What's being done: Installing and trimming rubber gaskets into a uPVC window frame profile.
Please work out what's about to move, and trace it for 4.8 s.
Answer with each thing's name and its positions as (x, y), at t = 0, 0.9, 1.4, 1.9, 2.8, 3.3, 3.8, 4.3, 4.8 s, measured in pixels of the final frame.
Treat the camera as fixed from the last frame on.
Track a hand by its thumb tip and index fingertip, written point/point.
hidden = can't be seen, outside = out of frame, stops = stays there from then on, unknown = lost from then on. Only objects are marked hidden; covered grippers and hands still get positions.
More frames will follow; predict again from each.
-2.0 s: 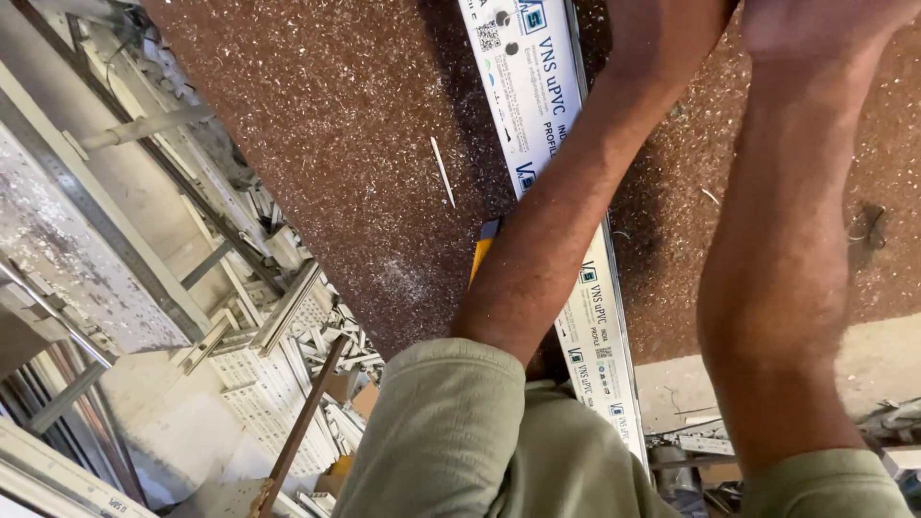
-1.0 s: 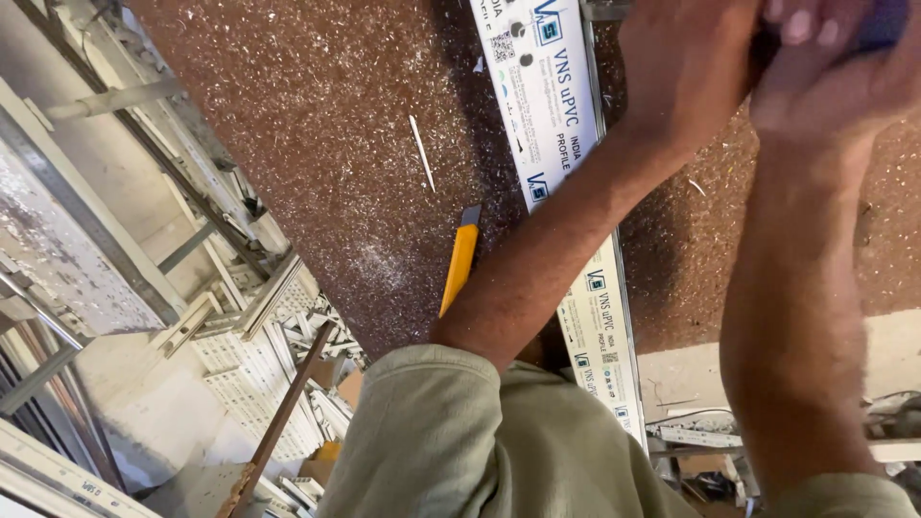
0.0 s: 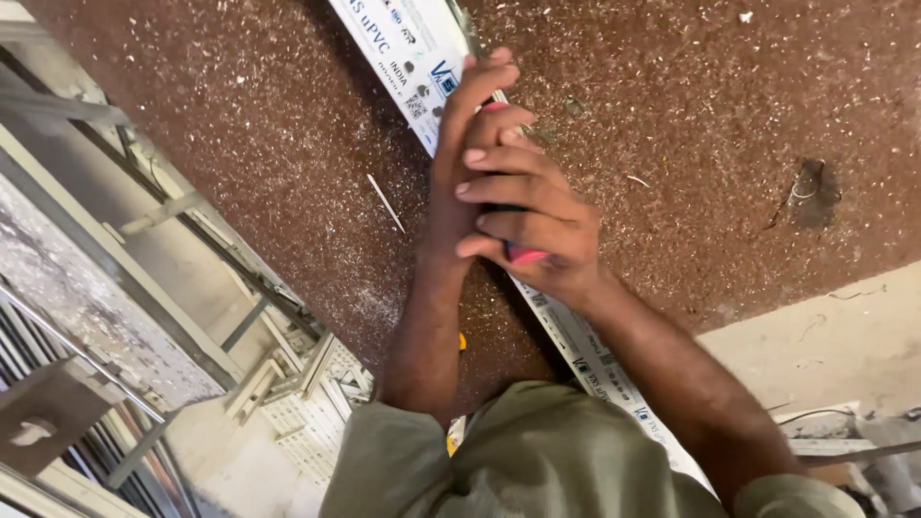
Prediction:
chisel with teal and pink handle: (507, 180) (471, 125) (512, 117) (493, 117) (559, 185) (599, 268) (629, 338) (672, 393) (698, 453)
left hand: (511, 130)/(517, 89) (407, 215)/(421, 113) (550, 236)/(491, 164) (537, 142)/(522, 121) (602, 242)/(604, 239) (642, 333)/(652, 323) (676, 414)/(690, 396) (706, 453)/(714, 441) outside/(748, 507)
right hand: (455, 253)/(483, 229) (393, 240)/(422, 195) (478, 216)/(475, 174) (421, 204)/(437, 179) (501, 261)/(514, 241) (562, 343)/(558, 312) (592, 404)/(588, 373) (617, 434)/(629, 414) (646, 482)/(649, 460)

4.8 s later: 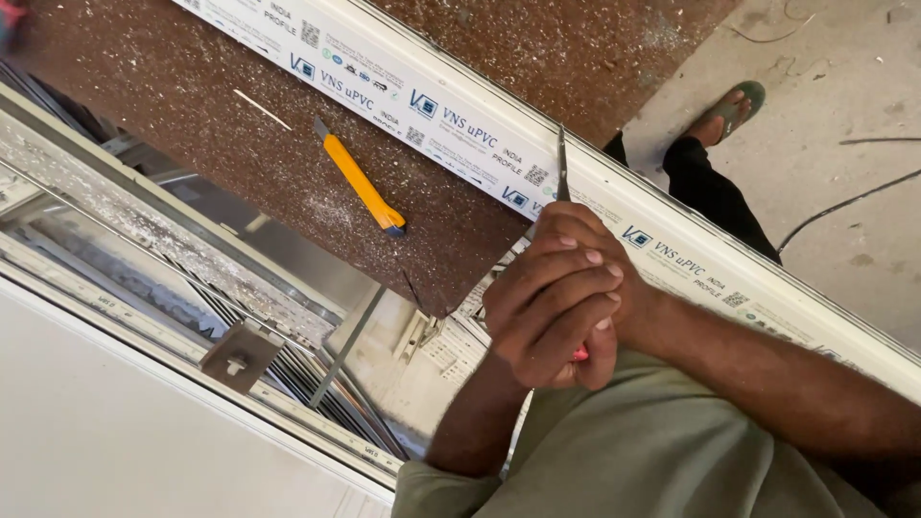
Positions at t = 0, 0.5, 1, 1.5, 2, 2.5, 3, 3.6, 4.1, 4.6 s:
chisel with teal and pink handle: (570, 242) (710, 337) (756, 374) (874, 436) (901, 463) (913, 492) outside outside outside outside
left hand: (598, 307)/(609, 288) (743, 416)/(762, 399) (798, 437)/(813, 429) outside outside outside outside outside outside outside
right hand: (541, 301)/(537, 273) (657, 370)/(659, 349) (692, 404)/(708, 392) (798, 455)/(809, 441) (802, 459)/(818, 447) (815, 499)/(827, 486) outside outside outside outside

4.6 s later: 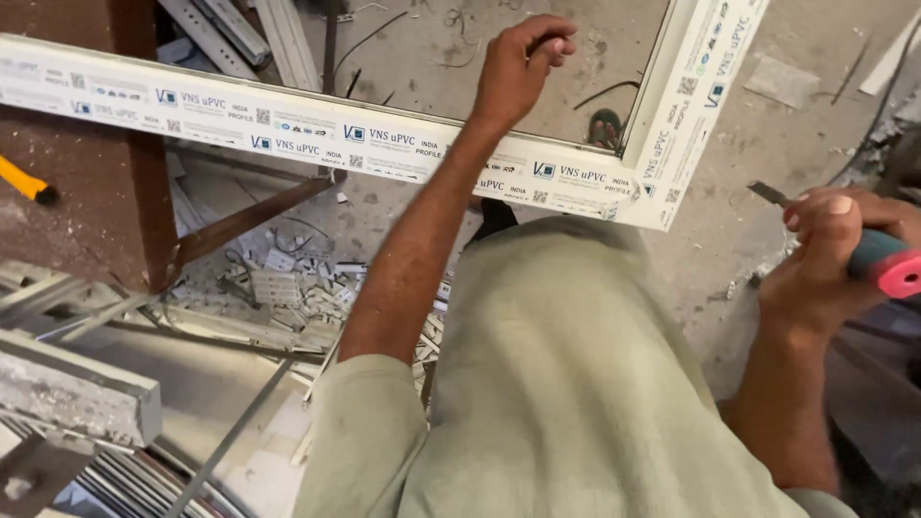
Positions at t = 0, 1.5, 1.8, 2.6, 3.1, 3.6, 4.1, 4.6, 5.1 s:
chisel with teal and pink handle: (846, 242) (632, 239) (623, 243) (636, 64) (550, 72) (512, 72) (510, 48) (451, 50) (420, 65)
left hand: (571, 57)/(579, 49) (620, 151)/(609, 151) (620, 120)/(613, 123) (425, 73)/(432, 61) (380, 51)/(379, 43) (342, 39)/(332, 24) outside outside outside
right hand: (840, 207)/(829, 229) (624, 202)/(629, 226) (619, 207)/(623, 233) (621, 68)/(633, 49) (531, 96)/(539, 62) (485, 95)/(528, 88) (472, 28)/(503, 22) (421, 9)/outside outside/(425, 24)

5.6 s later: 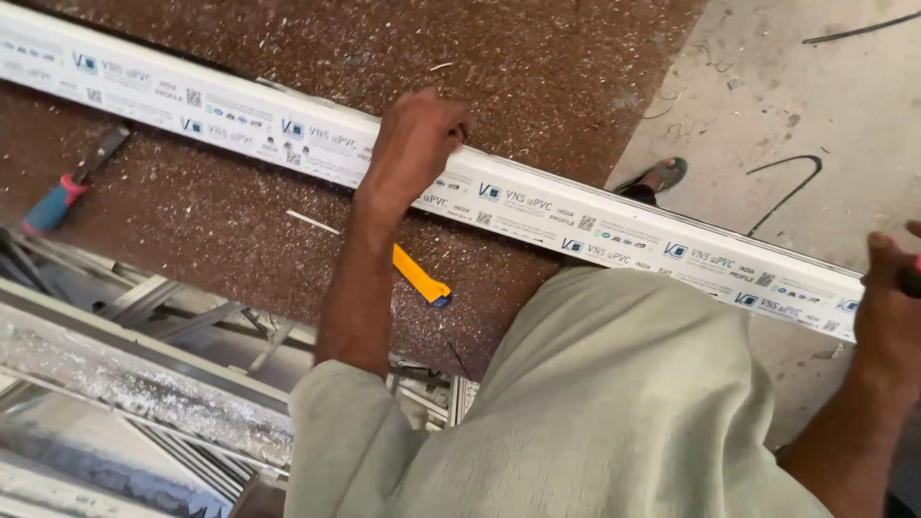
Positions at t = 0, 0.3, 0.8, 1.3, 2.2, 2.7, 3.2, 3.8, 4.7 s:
chisel with teal and pink handle: (907, 281) outside (906, 296) outside outside (743, 311) (695, 279) (711, 265) (745, 279)
left hand: (458, 134)/(462, 134) (529, 169)/(533, 158) (645, 216)/(660, 206) (683, 204)/(700, 191) (867, 251)/(860, 243) (602, 252)/(600, 240) (703, 289)/(673, 248) (612, 196)/(609, 190) (610, 200)/(604, 197)
right hand: (893, 236)/(913, 234) (876, 250)/(912, 242) (880, 264)/outside outside outside (707, 357)/(740, 344) (681, 334)/(695, 319) (713, 315)/(711, 293) (756, 336)/(760, 311)

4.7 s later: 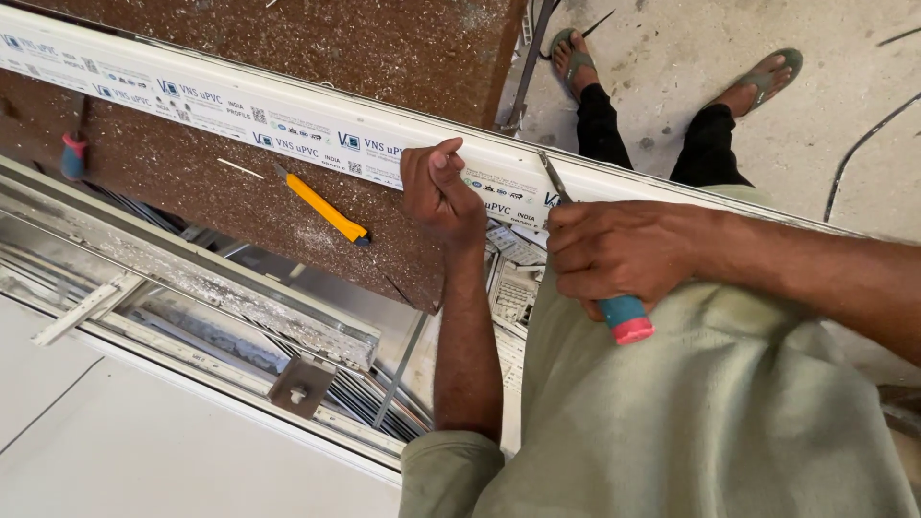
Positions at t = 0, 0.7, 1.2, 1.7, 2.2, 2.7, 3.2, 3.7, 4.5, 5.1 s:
chisel with teal and pink handle: (590, 250) (711, 295) (875, 361) outside (791, 261) (634, 215) outside outside (760, 287) (699, 242)
left hand: (435, 153)/(457, 142) (434, 152)/(455, 143) (433, 154)/(451, 146) (462, 136)/(460, 138) (476, 128)/(473, 119) (475, 136)/(474, 129) (476, 139)/(475, 133) (484, 132)/(483, 126) (479, 129)/(476, 123) (476, 130)/(475, 123)
right hand: (588, 316)/(590, 291) (694, 345)/(709, 336) (834, 389)/(853, 394) outside (731, 263)/(754, 261) (571, 233)/(607, 224) (858, 359)/(906, 382) outside (690, 303)/(735, 294) (635, 264)/(671, 252)

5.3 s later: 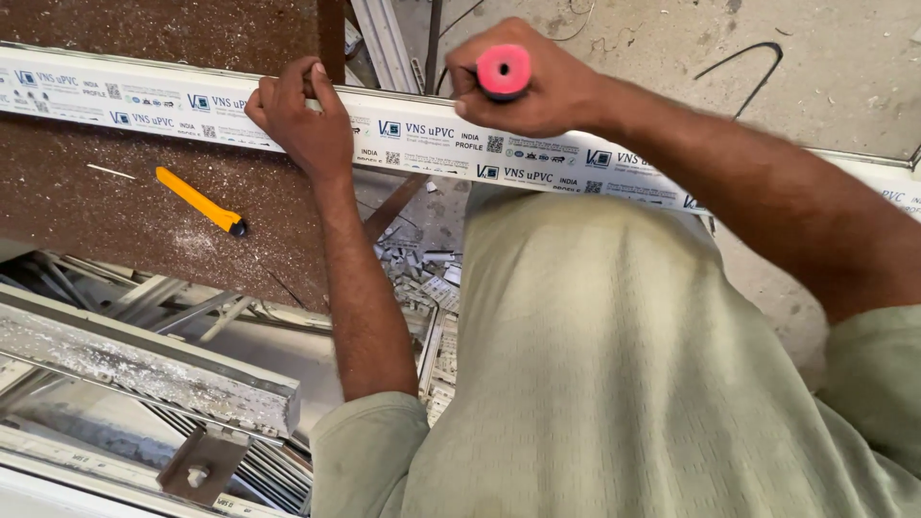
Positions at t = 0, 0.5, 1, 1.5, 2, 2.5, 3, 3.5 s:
chisel with teal and pink handle: (489, 78) (538, 73) (591, 76) (864, 133) (787, 133) outside outside outside
left hand: (319, 68)/(317, 63) (321, 67)/(319, 61) (320, 67)/(318, 61) (321, 71)/(322, 67) (324, 69)/(323, 63) (509, 83)/(509, 75) (794, 164)/(787, 154) (759, 162)/(768, 142)
right hand: (463, 108)/(490, 99) (488, 97)/(535, 85) (545, 105)/(563, 101) (817, 168)/(812, 161) (753, 170)/(745, 163) (879, 200)/(865, 190) outside outside

